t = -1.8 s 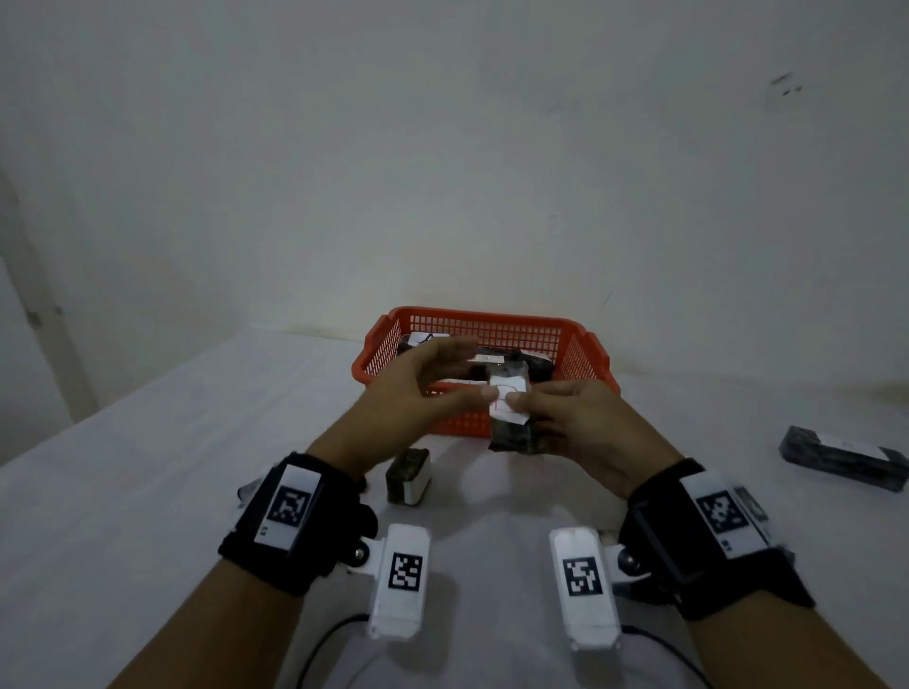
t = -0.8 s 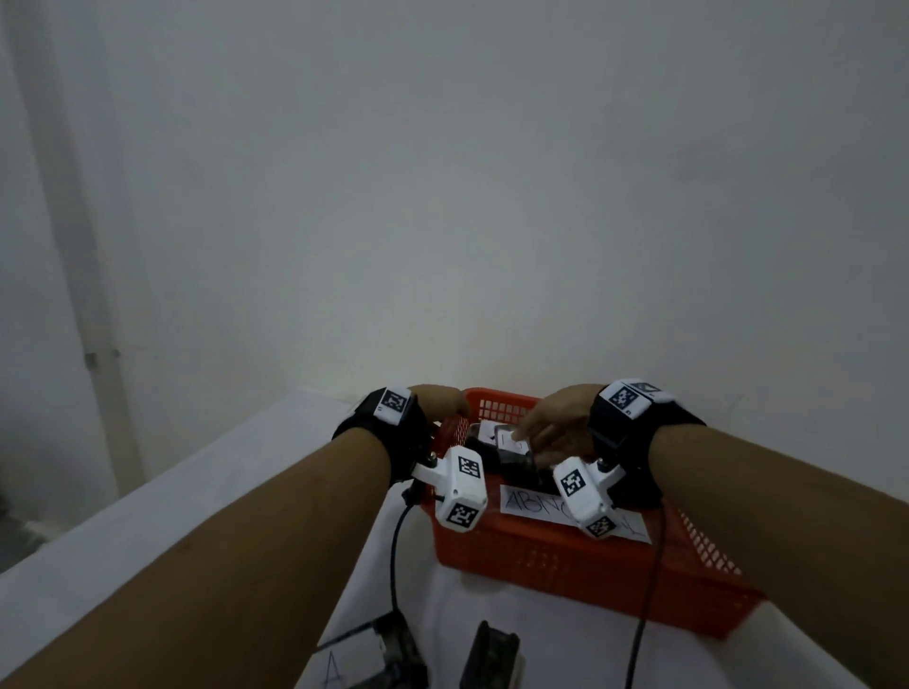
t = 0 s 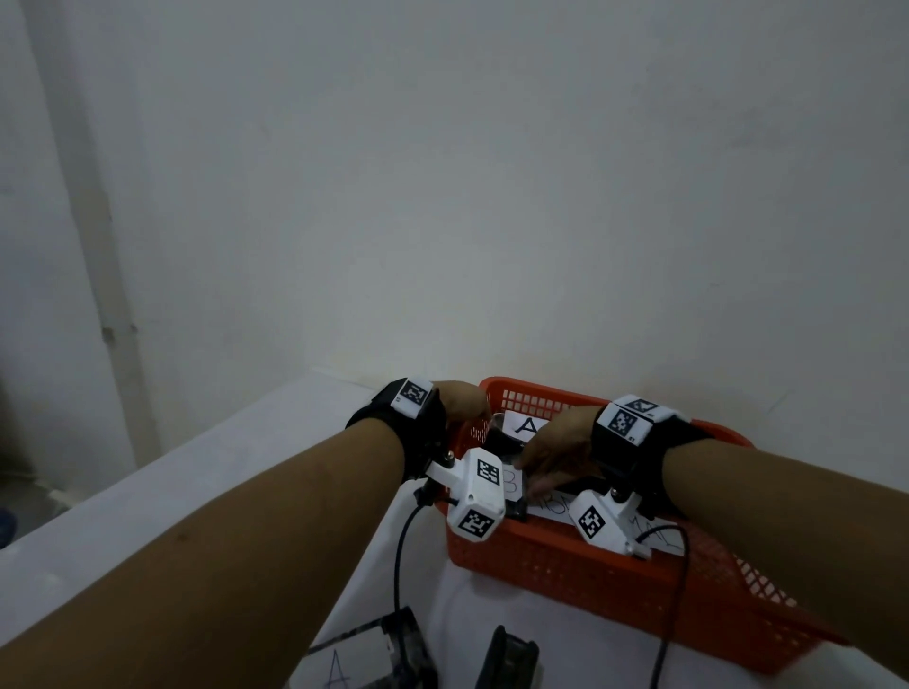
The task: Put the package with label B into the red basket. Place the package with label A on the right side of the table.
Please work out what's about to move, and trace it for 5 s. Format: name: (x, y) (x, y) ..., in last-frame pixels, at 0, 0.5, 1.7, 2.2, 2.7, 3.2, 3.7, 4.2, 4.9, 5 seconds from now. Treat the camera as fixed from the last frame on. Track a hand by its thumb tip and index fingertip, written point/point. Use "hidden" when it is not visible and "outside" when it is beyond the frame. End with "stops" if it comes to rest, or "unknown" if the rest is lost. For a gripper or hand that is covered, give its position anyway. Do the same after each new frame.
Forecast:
long dark package with label A: (362, 659) (362, 659) (362, 659) (364, 641) (501, 607) (825, 649) (803, 637) (831, 685) (831, 665) (826, 666)
left hand: (484, 423)/(482, 434) (486, 423)/(480, 434) (417, 606)/(398, 486) outside outside/(477, 605) outside/(808, 625) outside/(791, 612) outside/(817, 660) outside/(828, 654) outside/(814, 650)
right hand: (523, 466)/(525, 476) (518, 468)/(521, 476) (404, 666)/(455, 490) outside/(383, 642) outside/(535, 612) outside/(882, 667) outside/(903, 653) outside outside/(899, 672) outside/(901, 676)

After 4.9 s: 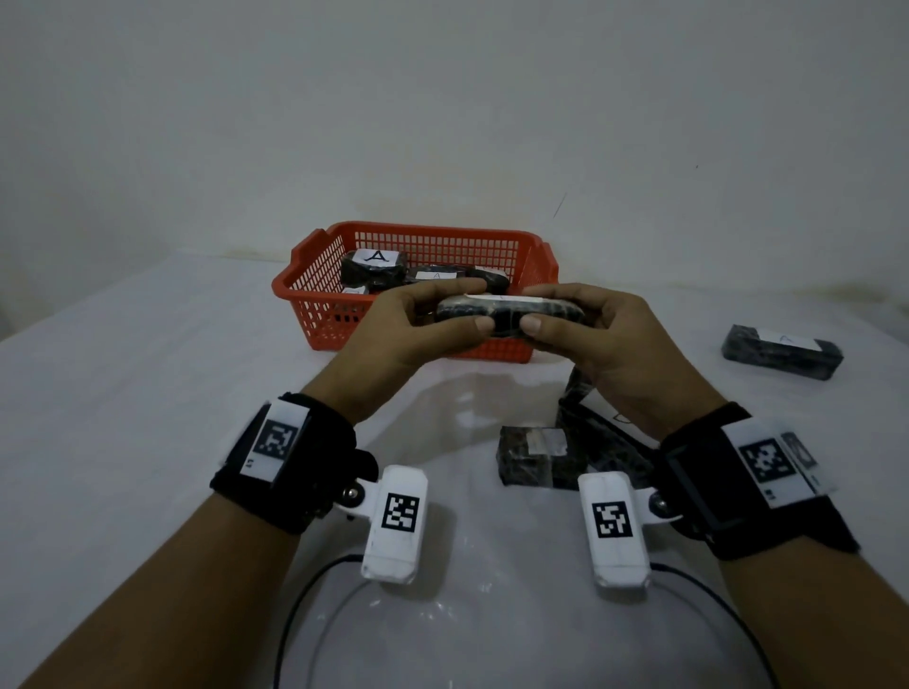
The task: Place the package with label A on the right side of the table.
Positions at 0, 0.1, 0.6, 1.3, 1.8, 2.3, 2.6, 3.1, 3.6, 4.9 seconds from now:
long dark package with label A: (510, 313) (507, 314) (499, 318) (505, 318) (505, 320) (512, 329) (509, 331) (507, 327) (507, 332) (521, 305)
left hand: (487, 327)/(486, 291) (479, 328)/(481, 292) (482, 352)/(480, 280) (477, 318)/(477, 284) (473, 337)/(477, 289) (492, 327)/(497, 304) (483, 334)/(488, 303) (483, 348)/(483, 295) (478, 316)/(487, 297) (478, 339)/(481, 302)
right hand: (533, 321)/(526, 295) (532, 327)/(525, 295) (535, 315)/(514, 303) (527, 333)/(525, 302) (539, 318)/(529, 295) (532, 334)/(519, 319) (527, 346)/(519, 316) (535, 354)/(530, 304) (532, 342)/(526, 316) (553, 304)/(512, 297)

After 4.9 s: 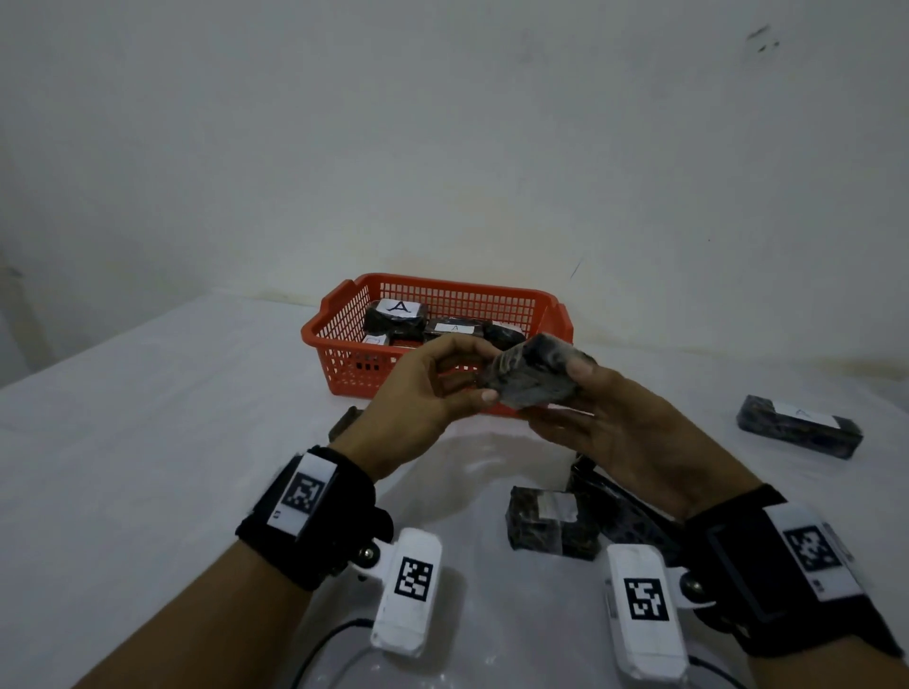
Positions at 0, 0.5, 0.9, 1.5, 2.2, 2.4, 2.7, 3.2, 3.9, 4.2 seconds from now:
long dark package with label A: (534, 372) (526, 399) (523, 396) (530, 406) (529, 392) (540, 390) (539, 397) (544, 410) (522, 373) (564, 363)
left hand: (491, 399)/(496, 364) (518, 395)/(523, 372) (516, 396)/(535, 378) (521, 454)/(511, 355) (513, 404)/(514, 346) (518, 372)/(536, 362) (525, 386)/(541, 387) (532, 393)/(546, 374) (483, 341)/(530, 383) (481, 331)/(514, 335)
right hand: (565, 375)/(526, 361) (528, 408)/(513, 385) (525, 405)/(507, 381) (537, 372)/(517, 373) (553, 375)/(522, 373) (563, 393)/(525, 375) (554, 393)/(528, 378) (538, 409)/(520, 383) (526, 409)/(528, 370) (575, 377)/(574, 366)

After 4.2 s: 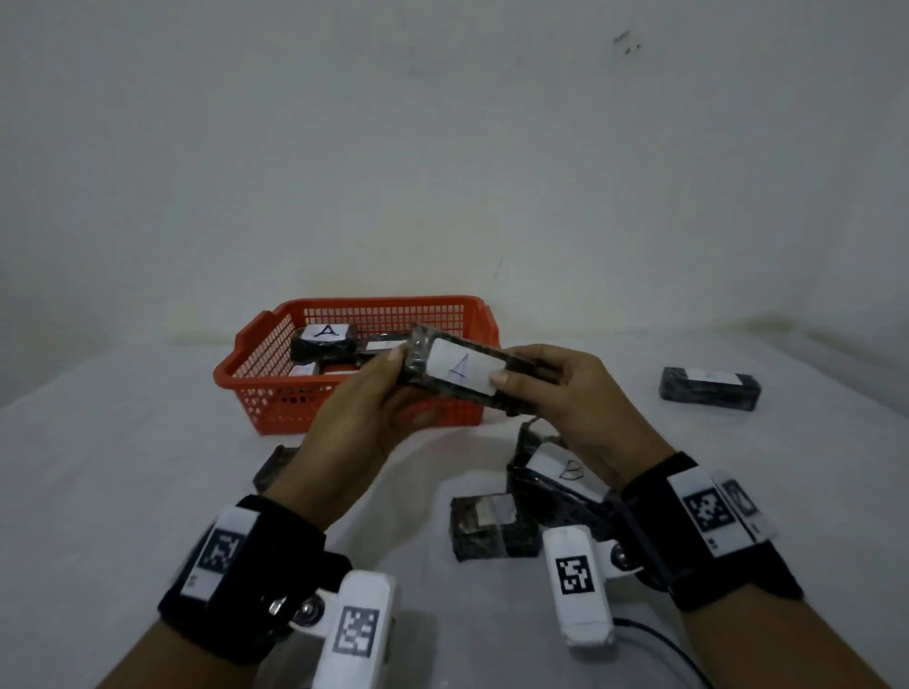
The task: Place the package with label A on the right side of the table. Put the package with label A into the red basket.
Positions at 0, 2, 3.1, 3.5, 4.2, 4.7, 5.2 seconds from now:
long dark package with label A: (470, 371) (839, 423) (840, 420) (840, 420) (840, 420) hidden hidden
small taped dark package with label A: (493, 526) (493, 526) (493, 526) (485, 520) (368, 385) (347, 382) (362, 395)
left hand: (396, 348)/(432, 347) (808, 404)/(774, 396) (481, 506)/(478, 445) (473, 532)/(466, 513) (344, 384)/(361, 374) (324, 387)/(335, 371) (339, 402)/(346, 381)
right hand: (497, 379)/(495, 368) (887, 420)/outside (483, 523)/(478, 442) (476, 514)/(485, 488) (383, 384)/(387, 371) (361, 387)/(369, 366) (380, 397)/(383, 375)

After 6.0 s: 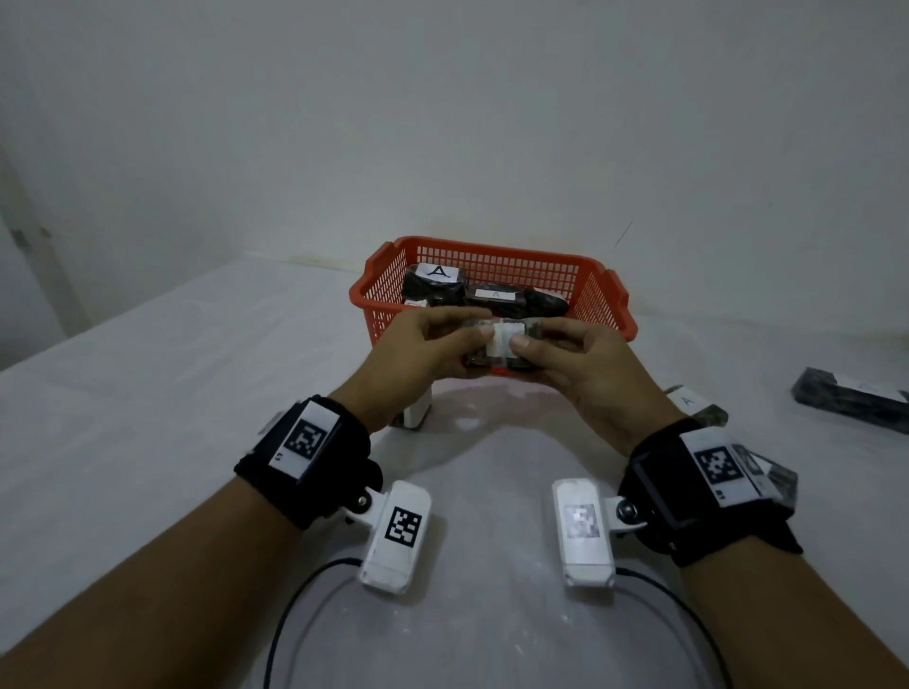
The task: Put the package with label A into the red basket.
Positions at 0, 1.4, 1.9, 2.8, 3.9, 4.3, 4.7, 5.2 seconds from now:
left hand: (484, 334)/(488, 315) (483, 346)/(492, 308) (488, 358)/(494, 308) (492, 347)/(499, 320) (481, 327)/(494, 307) (500, 335)/(495, 309) (485, 344)/(485, 301) (499, 337)/(495, 288)
right hand: (521, 340)/(513, 327) (518, 347)/(518, 318) (520, 347)/(506, 324) (527, 335)/(524, 312) (521, 326)/(507, 316) stops

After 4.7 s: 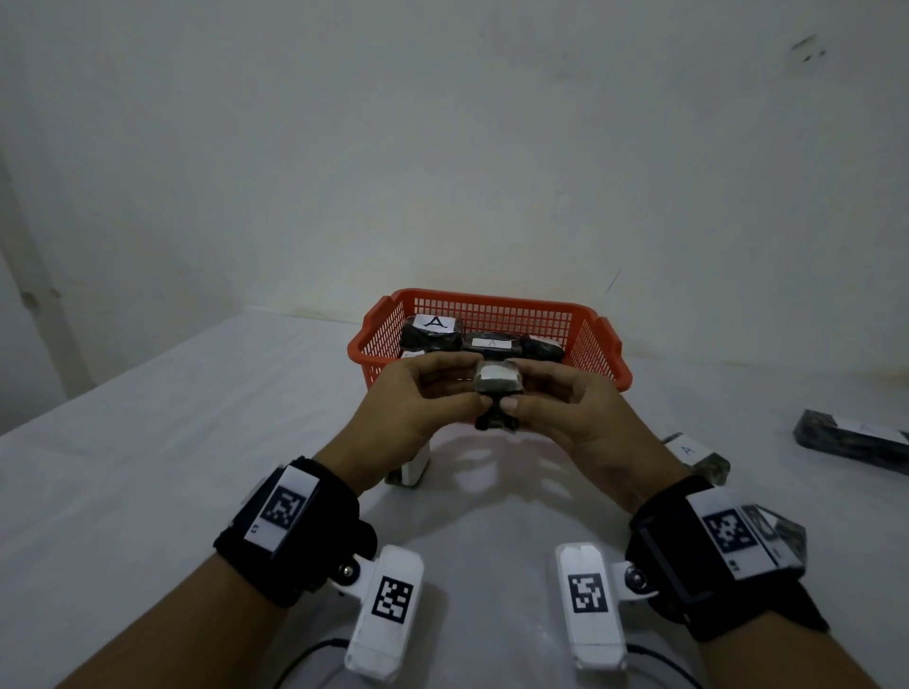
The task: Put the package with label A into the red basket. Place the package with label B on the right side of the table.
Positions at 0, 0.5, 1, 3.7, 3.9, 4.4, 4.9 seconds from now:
small taped dark package with label A: (497, 393) (496, 398) (505, 384) (429, 358) (427, 358) (435, 360) hidden
left hand: (480, 401)/(479, 357) (493, 394)/(488, 346) (503, 394)/(491, 340) (379, 338)/(381, 347) (379, 338)/(382, 345) (381, 328)/(380, 344) (390, 302)/(381, 312)
right hand: (509, 401)/(497, 365) (505, 395)/(498, 368) (507, 399)/(514, 347) (425, 371)/(438, 368) (428, 372)/(441, 370) (429, 362)/(439, 361) (467, 342)/(477, 303)

